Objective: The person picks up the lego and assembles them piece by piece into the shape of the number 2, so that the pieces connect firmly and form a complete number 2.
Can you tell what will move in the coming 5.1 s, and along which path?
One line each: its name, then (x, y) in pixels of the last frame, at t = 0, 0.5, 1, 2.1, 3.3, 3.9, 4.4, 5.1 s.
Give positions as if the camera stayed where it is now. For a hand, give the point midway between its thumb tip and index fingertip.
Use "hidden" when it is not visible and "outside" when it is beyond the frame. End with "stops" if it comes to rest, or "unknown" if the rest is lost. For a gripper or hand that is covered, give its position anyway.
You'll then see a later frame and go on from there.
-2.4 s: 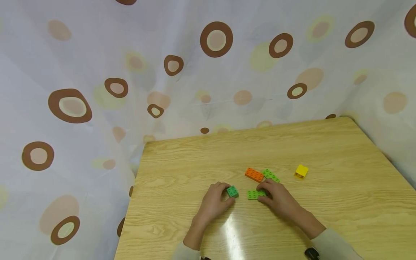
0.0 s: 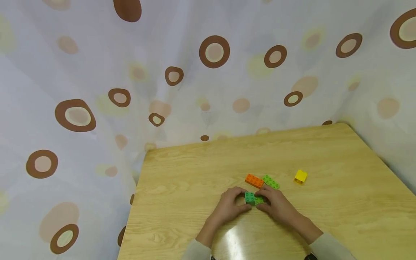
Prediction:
dark green square brick: (250, 198) (247, 199) (237, 201) (234, 199) hidden hidden hidden hidden
lime green flat brick: (257, 201) (255, 201) (244, 203) hidden hidden hidden hidden hidden
orange flat brick: (254, 181) (254, 181) (252, 181) (245, 196) (242, 197) stops
left hand: (253, 197) (251, 196) (242, 197) stops
right hand: (258, 198) (260, 192) (250, 177) (242, 192) (239, 195) stops

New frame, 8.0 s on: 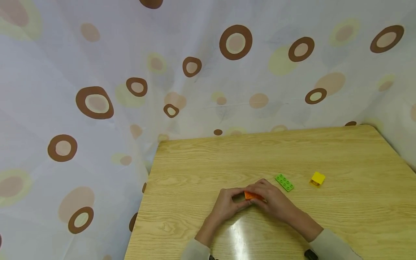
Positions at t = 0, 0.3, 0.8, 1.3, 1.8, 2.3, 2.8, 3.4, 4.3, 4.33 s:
yellow square brick: (317, 179) (317, 179) (317, 179) (317, 179) (317, 179) (316, 180) (308, 179) (279, 179) (262, 190) (262, 190)
right hand: (250, 193) (251, 193) (250, 194) (251, 194) (290, 168) (324, 172) (308, 174) (277, 178) (261, 188) (261, 188)

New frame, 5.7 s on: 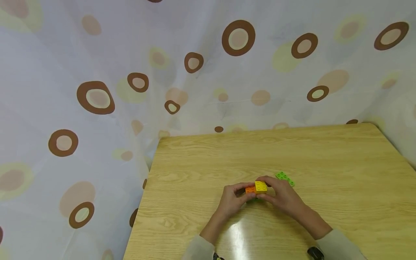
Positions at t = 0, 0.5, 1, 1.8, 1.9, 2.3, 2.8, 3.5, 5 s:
lime green flat brick: (254, 200) (253, 201) (260, 201) (259, 200) (260, 200) (259, 201) (259, 199) (259, 200) (260, 208)
orange flat brick: (252, 190) (252, 190) (254, 192) (252, 191) (253, 191) (252, 191) (252, 192) (253, 194) (263, 192)
lime green flat brick: (285, 179) (285, 179) (285, 179) (285, 180) (281, 177) (266, 175) (258, 184) (256, 186) (258, 179)
right hand: (259, 186) (259, 187) (278, 175) (284, 175) (281, 173) (267, 171) (261, 179) (259, 182) (262, 173)

